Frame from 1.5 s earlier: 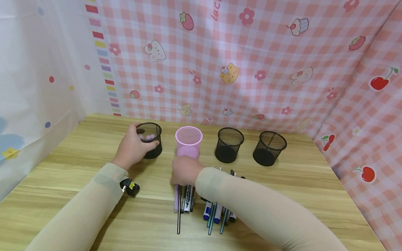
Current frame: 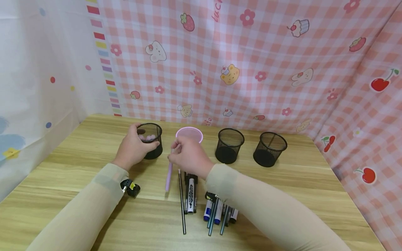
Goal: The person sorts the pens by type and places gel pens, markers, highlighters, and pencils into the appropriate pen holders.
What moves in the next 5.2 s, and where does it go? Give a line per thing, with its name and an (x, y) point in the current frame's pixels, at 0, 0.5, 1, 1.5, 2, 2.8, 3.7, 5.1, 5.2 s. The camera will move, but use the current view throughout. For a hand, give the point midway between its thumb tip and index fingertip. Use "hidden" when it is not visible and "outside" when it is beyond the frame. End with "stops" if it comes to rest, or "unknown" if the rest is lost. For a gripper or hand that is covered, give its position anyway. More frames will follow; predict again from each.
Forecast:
pink highlighter pen: (170, 171) (170, 150) (171, 138) (169, 128) (167, 123) (161, 127) (158, 133) hidden hidden
right hand: (171, 153) (174, 135) (176, 126) (179, 118) (175, 115) (170, 119) (166, 125) (213, 139) (217, 143)

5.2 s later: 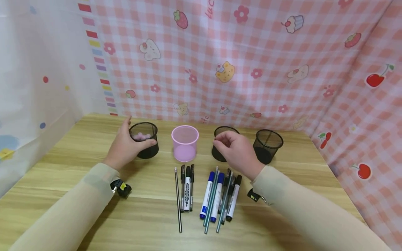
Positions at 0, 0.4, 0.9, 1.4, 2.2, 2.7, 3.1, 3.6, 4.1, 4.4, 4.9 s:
white marker with black cap: (234, 198) (234, 198) (234, 198) (234, 198) (234, 198) (233, 198) (239, 199) (241, 197) (237, 176) (232, 159) (223, 134)
left hand: (144, 125) (146, 120) (173, 128) (184, 131) (188, 132) stops
right hand: (212, 141) (225, 152) (234, 168) (236, 178) (235, 180) (233, 179) (234, 179) (235, 174) (235, 154) (237, 140) (236, 126)

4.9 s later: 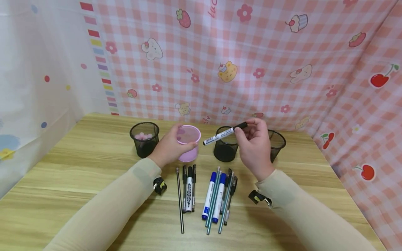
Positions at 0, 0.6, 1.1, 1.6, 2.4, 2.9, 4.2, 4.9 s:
white marker with black cap: (225, 134) (211, 131) (207, 133) (203, 135) (191, 140) stops
right hand: (238, 126) (225, 125) (218, 127) (215, 129) (212, 131) (213, 134) (219, 175) (216, 176)

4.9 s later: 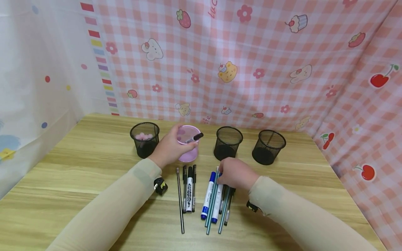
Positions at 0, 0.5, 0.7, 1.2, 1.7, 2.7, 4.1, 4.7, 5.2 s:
white marker with blue cap: (218, 198) (219, 198) (220, 198) (220, 198) (220, 198) (220, 183) (216, 135) (215, 129) (212, 130)
right hand: (216, 177) (217, 178) (217, 179) (216, 180) (216, 179) (217, 160) (227, 124) (227, 119) (222, 121)

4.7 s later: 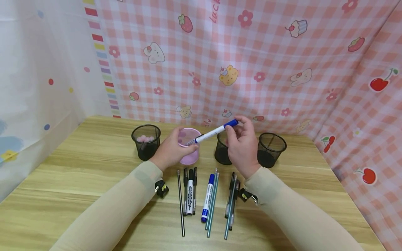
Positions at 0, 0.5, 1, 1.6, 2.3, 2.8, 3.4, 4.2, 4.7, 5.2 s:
white marker with blue cap: (216, 131) (213, 132) (208, 135) (203, 138) (196, 141) (193, 142) stops
right hand: (228, 122) (223, 123) (218, 126) (212, 131) (205, 135) (203, 136) (202, 137) (204, 141) (206, 163) (206, 173)

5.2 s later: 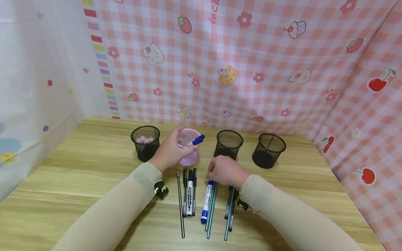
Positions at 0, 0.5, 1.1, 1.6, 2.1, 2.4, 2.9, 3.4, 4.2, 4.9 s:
white marker with blue cap: (207, 199) (206, 199) (208, 200) (208, 201) (208, 200) (208, 200) (208, 201) (208, 201) (206, 181) (208, 157)
right hand: (206, 174) (203, 178) (205, 181) (204, 180) (204, 181) (204, 181) (204, 181) (204, 181) (204, 158) (211, 138)

